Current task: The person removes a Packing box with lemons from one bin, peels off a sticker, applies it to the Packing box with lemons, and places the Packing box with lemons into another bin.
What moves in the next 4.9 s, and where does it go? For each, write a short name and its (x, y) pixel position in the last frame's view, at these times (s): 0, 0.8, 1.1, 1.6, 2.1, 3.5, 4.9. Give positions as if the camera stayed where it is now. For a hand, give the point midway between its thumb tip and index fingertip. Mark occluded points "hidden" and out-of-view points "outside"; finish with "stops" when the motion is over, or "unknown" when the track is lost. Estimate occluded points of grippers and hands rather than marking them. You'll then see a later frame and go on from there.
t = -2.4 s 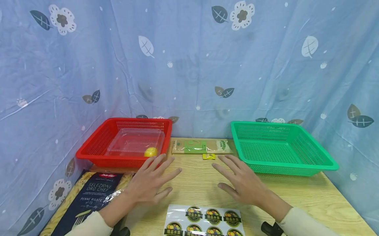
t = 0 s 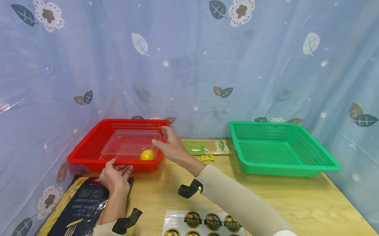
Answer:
clear plastic box with a lemon: (133, 145) (133, 145) (128, 145) (126, 145) (122, 144) (137, 131) (194, 157)
right hand: (157, 133) (147, 133) (148, 138) (147, 142) (143, 140) (169, 120) (224, 152)

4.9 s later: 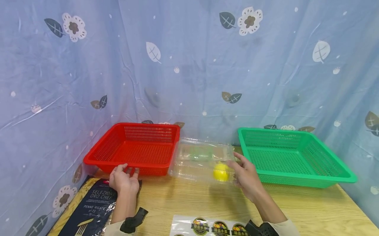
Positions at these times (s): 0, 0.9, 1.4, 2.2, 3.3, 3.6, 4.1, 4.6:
clear plastic box with a lemon: (202, 161) (206, 177) (207, 179) stops
left hand: (122, 163) (122, 163) (122, 165) (150, 180) (185, 227) stops
right hand: (232, 157) (233, 171) (235, 174) (239, 169) (201, 230) (199, 229) (201, 231) (201, 224)

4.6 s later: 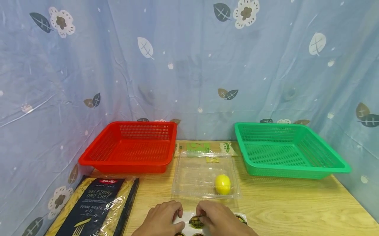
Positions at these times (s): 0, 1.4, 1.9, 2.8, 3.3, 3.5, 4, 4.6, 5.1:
round black and gold sticker: (197, 222) (203, 180) (204, 170) stops
left hand: (183, 224) (196, 185) (198, 174) (198, 170) (197, 170) (198, 170) (197, 170) (191, 164) (180, 170)
right hand: (200, 220) (208, 181) (211, 170) (211, 166) (211, 167) (210, 168) (207, 169) (213, 162) (247, 147)

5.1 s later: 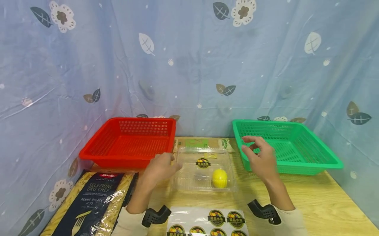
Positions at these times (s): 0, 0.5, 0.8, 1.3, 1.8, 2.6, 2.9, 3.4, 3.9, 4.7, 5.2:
clear plastic box with a lemon: (204, 170) (204, 170) (207, 170) (208, 169) (209, 166) (211, 141) (218, 135) (244, 129) (266, 133) (275, 146) (272, 148)
round black and gold sticker: (203, 163) (203, 163) (205, 163) (207, 162) (208, 159) (208, 135) (214, 128) (239, 121) (262, 125) (275, 142) (272, 143)
left hand: (179, 165) (180, 171) (182, 175) (184, 173) (186, 165) (185, 144) (193, 138) (216, 133) (244, 132) (261, 146) (258, 150)
right hand: (244, 142) (302, 144) (320, 159) (319, 168) stops

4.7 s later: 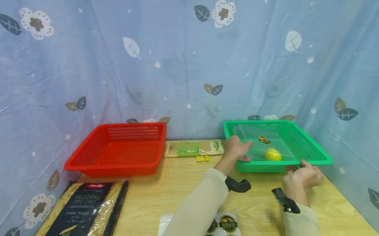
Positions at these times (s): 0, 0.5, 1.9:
left hand: (251, 146) (248, 149) (199, 158)
right hand: (309, 165) (307, 165) (307, 147)

